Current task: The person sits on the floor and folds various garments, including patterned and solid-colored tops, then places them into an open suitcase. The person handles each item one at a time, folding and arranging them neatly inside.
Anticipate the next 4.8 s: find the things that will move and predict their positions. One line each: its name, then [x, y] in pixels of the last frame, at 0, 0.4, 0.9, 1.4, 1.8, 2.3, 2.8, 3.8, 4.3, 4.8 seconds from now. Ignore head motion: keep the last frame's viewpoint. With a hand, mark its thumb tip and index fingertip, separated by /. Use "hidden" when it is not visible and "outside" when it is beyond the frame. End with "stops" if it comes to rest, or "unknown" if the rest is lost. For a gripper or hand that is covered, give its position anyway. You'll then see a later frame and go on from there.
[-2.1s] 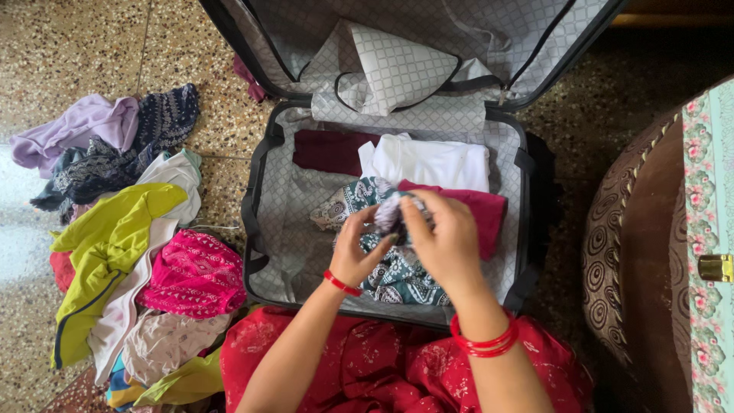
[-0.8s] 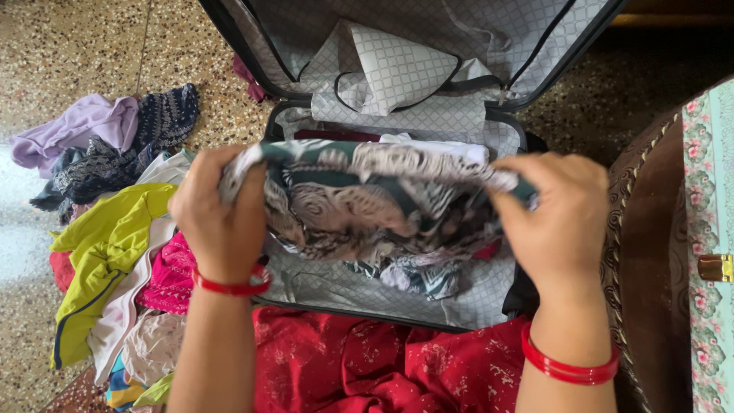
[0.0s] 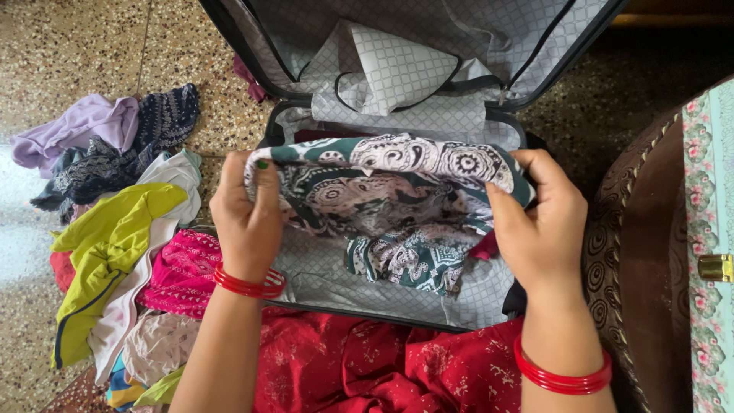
green and white elephant-print top: [384, 195] [388, 194] [387, 202] [389, 196] [364, 217] [335, 270] [350, 189] [394, 194] [397, 208] [397, 208]
left hand: [266, 165]/[269, 170] [273, 165]/[308, 179] [234, 234]/[286, 246] [290, 170]/[288, 184] [255, 192]/[272, 152] [183, 179]/[188, 164] [228, 153]/[242, 157] [326, 245]/[314, 222] [312, 242]/[293, 238] [316, 238]/[326, 235]
right hand: [493, 181]/[498, 169] [492, 174]/[487, 165] [537, 151]/[534, 173] [515, 155]/[502, 188] [464, 249]/[445, 210] [489, 309]/[436, 233] [488, 212]/[458, 169] [472, 261]/[468, 226] [460, 241]/[464, 237] [470, 239]/[464, 233]

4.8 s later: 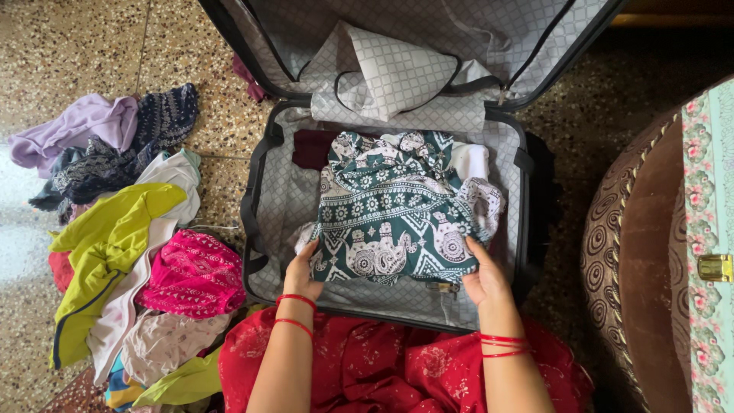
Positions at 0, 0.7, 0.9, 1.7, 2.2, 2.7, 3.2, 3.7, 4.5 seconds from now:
green and white elephant-print top: [396, 209] [392, 205] [393, 205] [388, 201] [384, 189] [384, 199] [377, 213] [363, 183] [344, 212]
left hand: [314, 239]/[324, 236] [374, 282]/[375, 258] [374, 256]/[366, 247] [362, 245]/[346, 232] [359, 228]/[366, 204] [369, 231]/[354, 193] [349, 211]/[360, 181] [355, 248]/[324, 167] [334, 230]/[335, 191]
right hand: [469, 240]/[463, 233] [419, 275]/[408, 264] [412, 259]/[416, 259] [402, 248]/[412, 237] [367, 270]/[383, 214] [418, 220]/[408, 177] [455, 174]/[462, 141] [413, 218]/[405, 172] [406, 235]/[424, 171]

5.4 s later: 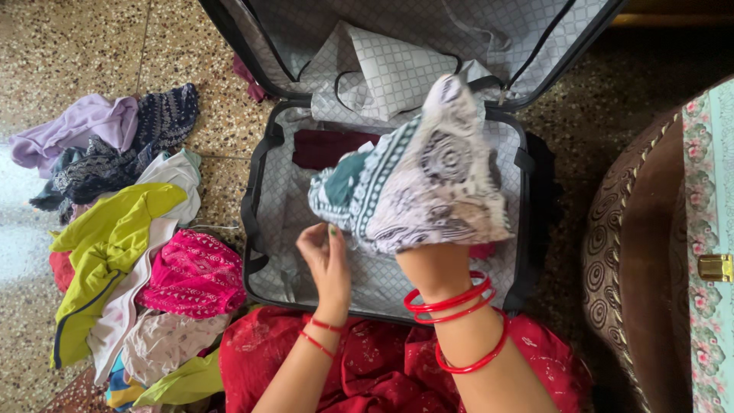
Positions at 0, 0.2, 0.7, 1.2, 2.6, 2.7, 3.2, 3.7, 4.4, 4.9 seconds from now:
green and white elephant-print top: [413, 178] [442, 166] [374, 214] [378, 193] [410, 185] [404, 179] [379, 196] [394, 163] [348, 272] [394, 216]
left hand: [330, 223]/[321, 216] [370, 228]/[381, 227] [357, 188]/[368, 200] [383, 206]/[394, 198] [374, 226]/[322, 168] [376, 206]/[326, 161] [315, 163]/[312, 157] [247, 144]/[233, 140] [138, 194]/[153, 194] [350, 205]/[326, 164]
right hand: [388, 213]/[392, 189] [409, 197]/[420, 167] [398, 233]/[399, 154] [412, 178]/[370, 138] [477, 138]/[456, 117] [452, 145]/[435, 119] [464, 184]/[424, 144] [563, 137]/[566, 103] [563, 207]/[537, 171] [469, 178]/[472, 164]

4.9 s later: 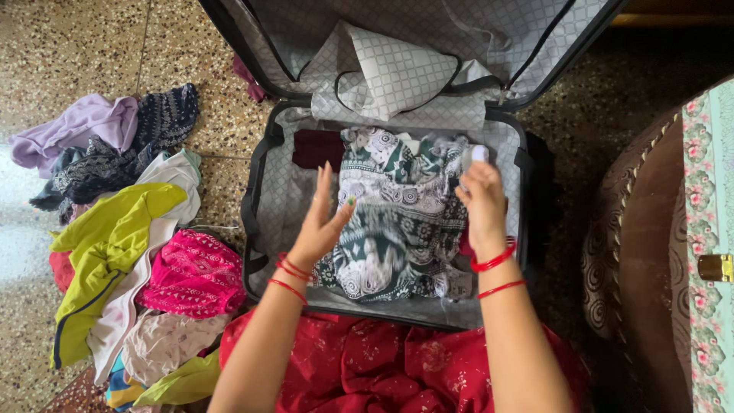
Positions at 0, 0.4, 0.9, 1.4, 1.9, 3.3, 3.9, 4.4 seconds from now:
green and white elephant-print top: [396, 216] [396, 215] [397, 216] [399, 184] [390, 213] [384, 195] [390, 214] [387, 218]
left hand: [351, 205]/[327, 164] [331, 211]/[331, 196] [351, 219]/[337, 203] [290, 203]/[273, 182] [270, 202]/[268, 205] [360, 232]/[352, 218] [361, 220]/[341, 203] [370, 221]/[366, 211]
right hand: [471, 179]/[474, 164] [450, 222]/[453, 213] [447, 221]/[455, 219] [502, 196]/[529, 167] [514, 184]/[517, 184] [435, 227]/[419, 209] [422, 218]/[449, 196] [400, 224]/[409, 215]

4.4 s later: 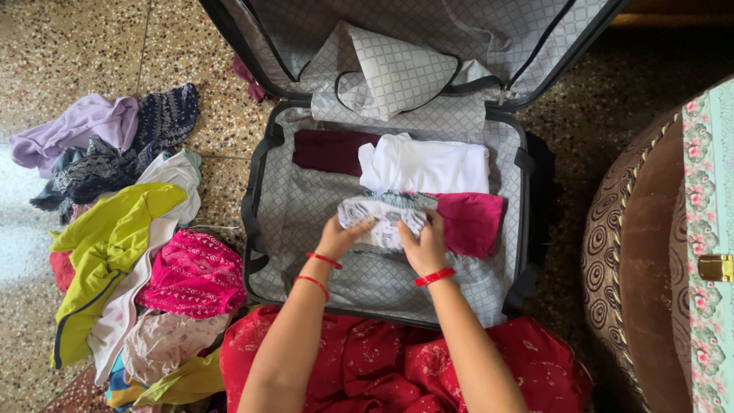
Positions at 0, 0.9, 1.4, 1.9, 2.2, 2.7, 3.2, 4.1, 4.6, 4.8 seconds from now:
green and white elephant-print top: [387, 218] [335, 200] [336, 202] [330, 214] stops
pink garment with white print: [195, 275] [195, 275] [195, 275] [195, 275] [164, 284] [186, 266] [57, 236] [95, 200] [122, 203] [236, 209]
left hand: [369, 222]/[365, 211] [331, 209]/[314, 184] [336, 207]/[320, 185] [203, 219]/[179, 186] [208, 239]/[200, 220] [161, 240]/[160, 235] [50, 261]/[32, 248] [85, 257]/[64, 237] [23, 271]/[5, 259] [105, 243]/[87, 246]
right hand: [399, 224]/[408, 215] [335, 222]/[337, 196] [335, 218]/[343, 197] [235, 222]/[226, 204] [203, 240]/[195, 213] [205, 243]/[203, 214] [76, 293]/[103, 210] outside/[25, 264] [139, 173]/[147, 185] [303, 164]/[310, 142]

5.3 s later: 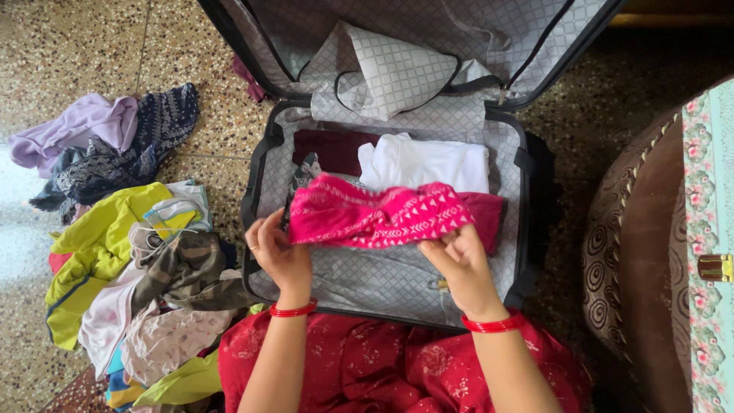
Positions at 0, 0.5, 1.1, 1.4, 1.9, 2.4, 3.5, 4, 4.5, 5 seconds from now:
pink garment with white print: [376, 216] [356, 211] [373, 236] [377, 236] [370, 241] [359, 242] [349, 239] [360, 239] [329, 230] [320, 227]
left hand: [301, 221]/[280, 211] [299, 236]/[290, 218] [354, 242]/[351, 226] [367, 244]/[358, 207] [377, 245]/[370, 229] [374, 250]/[363, 214] [328, 237]/[336, 212] [329, 239]/[324, 208] [272, 256]/[265, 234] [260, 220]/[252, 200]
right hand: [429, 245]/[434, 218] [435, 200]/[428, 185] [430, 235]/[443, 222] [403, 239]/[424, 211] [399, 265]/[401, 232] [388, 263]/[387, 238] [411, 199]/[364, 200] [396, 221]/[391, 211] [387, 228]/[387, 219] [357, 264]/[361, 249]

